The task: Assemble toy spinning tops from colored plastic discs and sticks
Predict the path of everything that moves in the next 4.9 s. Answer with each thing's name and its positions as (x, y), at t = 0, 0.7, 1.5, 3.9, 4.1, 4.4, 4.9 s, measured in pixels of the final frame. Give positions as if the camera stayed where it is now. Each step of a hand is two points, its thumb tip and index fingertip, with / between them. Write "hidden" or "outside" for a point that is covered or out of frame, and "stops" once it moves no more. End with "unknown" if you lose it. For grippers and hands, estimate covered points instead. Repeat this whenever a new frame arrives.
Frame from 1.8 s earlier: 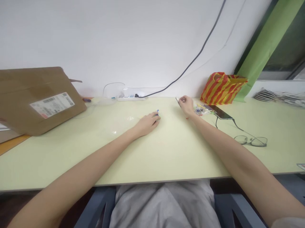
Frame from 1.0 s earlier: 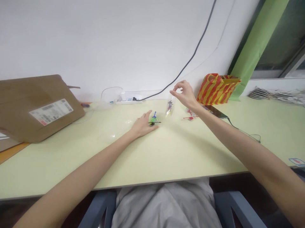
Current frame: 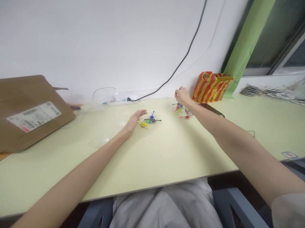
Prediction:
red plastic disc: (187, 117) (187, 117) (187, 117) (187, 117) (174, 118) (158, 120) (159, 120)
red plastic stick: (185, 117) (185, 117) (185, 117) (185, 117) (182, 117) (177, 117) (169, 118)
black plastic stick: (153, 120) (153, 120) (153, 120) (151, 126) (151, 126) hidden hidden
left hand: (140, 110)/(147, 111) (156, 129)/(157, 120) (126, 134)/(130, 121) (157, 126)/(158, 118) (157, 125)/(158, 118) (154, 123)/(158, 117) (151, 126)/(158, 124)
right hand: (176, 95)/(176, 96) (168, 128)/(168, 130) (197, 122)/(186, 121) unknown

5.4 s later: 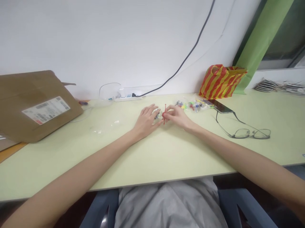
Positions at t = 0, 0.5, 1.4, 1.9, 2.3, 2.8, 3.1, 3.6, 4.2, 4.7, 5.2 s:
red plastic disc: (164, 115) (163, 117) (166, 129) (164, 125) (166, 128) (168, 128) (169, 128) (166, 128) (161, 129) (163, 130) (165, 132)
red plastic stick: (165, 113) (163, 118) (168, 122) hidden hidden hidden hidden hidden hidden hidden hidden
left hand: (162, 121)/(163, 112) (164, 120)/(162, 118) (168, 133)/(166, 132) (164, 128)/(166, 127) (166, 126)/(166, 128) (167, 129)/(169, 130) (166, 128)/(170, 127) (167, 127)/(167, 128) (166, 128)/(162, 131) (168, 133)/(165, 134) (159, 119)/(160, 107)
right hand: (163, 115)/(166, 115) (163, 116)/(163, 118) (167, 123)/(171, 125) (170, 117)/(165, 114) (169, 117)/(165, 115) (170, 115)/(166, 113) (170, 115)/(167, 113) (173, 115)/(168, 112) (172, 116)/(167, 114) stops

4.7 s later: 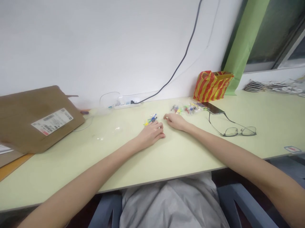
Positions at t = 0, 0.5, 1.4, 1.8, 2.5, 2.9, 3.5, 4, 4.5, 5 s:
red plastic stick: hidden hidden hidden (158, 112) (147, 119) (150, 119) (145, 120) (144, 116) stops
black plastic disc: hidden hidden hidden hidden hidden hidden hidden hidden (170, 116) (170, 108)
black plastic stick: hidden hidden (164, 120) (164, 120) (164, 120) (164, 120) (164, 120) (164, 120) (165, 119) (169, 107)
blue plastic disc: (153, 119) (153, 119) (168, 115) hidden hidden hidden (168, 116) stops
yellow spinning top: (146, 124) (148, 123) (165, 117) stops
green spinning top: (150, 120) (150, 120) (167, 118) hidden hidden hidden hidden hidden hidden hidden
left hand: (165, 135)/(163, 137) (157, 124)/(157, 112) (166, 107)/(167, 110) (160, 116)/(159, 124) (147, 120)/(141, 128) (146, 124)/(143, 125) (144, 121)/(144, 123) (145, 123)/(148, 121) (149, 122)/(150, 112) (159, 126)/(162, 116)
right hand: (169, 120)/(165, 119) (169, 120)/(165, 119) (172, 109)/(168, 109) (165, 112)/(157, 109) (166, 116)/(157, 113) (169, 115)/(161, 115) (172, 113)/(167, 116) (169, 116)/(165, 117) (168, 119)/(167, 119) (171, 110)/(167, 105)

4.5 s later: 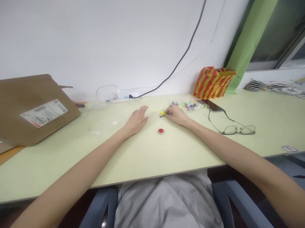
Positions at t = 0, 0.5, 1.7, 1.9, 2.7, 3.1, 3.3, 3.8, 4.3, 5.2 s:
black plastic disc: (169, 113) (169, 104) (156, 115) (155, 116) (151, 121) (136, 112) (141, 114) (157, 127) (157, 128) (155, 130)
black plastic stick: (164, 115) (168, 103) (157, 114) (155, 115) (158, 109) (144, 113) stops
blue plastic disc: (167, 112) (167, 112) (167, 112) (167, 112) (167, 112) (167, 112) (167, 112) (167, 112) (165, 111) (160, 113)
left hand: (147, 117)/(148, 108) (158, 122)/(161, 112) (158, 118)/(157, 116) (158, 119)/(155, 117) (154, 125)/(152, 122) (139, 115)/(139, 112) (143, 119)/(140, 118) (154, 130)/(150, 131) (162, 131)/(164, 129) (163, 132)/(165, 129)
right hand: (167, 115)/(165, 115) (171, 107)/(166, 101) (157, 114)/(160, 118) (158, 116)/(158, 117) (158, 111)/(160, 114) (150, 105)/(149, 101) (168, 106)/(164, 100) (170, 114)/(162, 110) (170, 113)/(162, 110) (170, 109)/(169, 110)

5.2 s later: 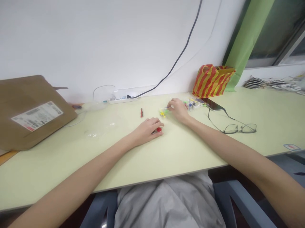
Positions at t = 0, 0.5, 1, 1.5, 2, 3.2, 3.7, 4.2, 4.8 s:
blue plastic disc: (159, 113) (155, 115) (141, 133) (134, 133) (155, 113) (152, 122) (132, 111) (140, 117) (139, 114)
blue plastic stick: hidden (155, 112) (145, 130) (130, 135) (156, 112) (157, 113) (149, 107) (142, 113) (142, 113)
left hand: (162, 132)/(164, 129) (156, 120)/(155, 116) (143, 111)/(147, 110) (132, 106)/(136, 104) (153, 119)/(156, 112) (152, 125)/(151, 124) (135, 113)/(133, 113) (142, 121)/(141, 119) (141, 117)/(141, 116)
right hand: (169, 108)/(168, 110) (154, 110)/(157, 114) (155, 112)/(153, 112) (135, 135)/(135, 137) (155, 112)/(157, 112) (153, 110)/(157, 114) (149, 109)/(149, 109) (144, 112)/(143, 113) (148, 110)/(145, 109)

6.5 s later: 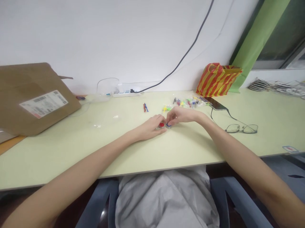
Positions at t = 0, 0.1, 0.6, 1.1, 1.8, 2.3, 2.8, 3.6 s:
left hand: (167, 131)/(166, 128) (165, 127)/(164, 126) (164, 126)/(161, 129) (164, 128)/(160, 129) (164, 126)/(161, 129) stops
right hand: (169, 127)/(169, 126) (168, 127)/(168, 127) (167, 128)/(169, 127) (167, 129)/(169, 127) (196, 96)/(194, 96) (211, 104)/(210, 105) (215, 97)/(218, 94) (177, 110)/(169, 104)

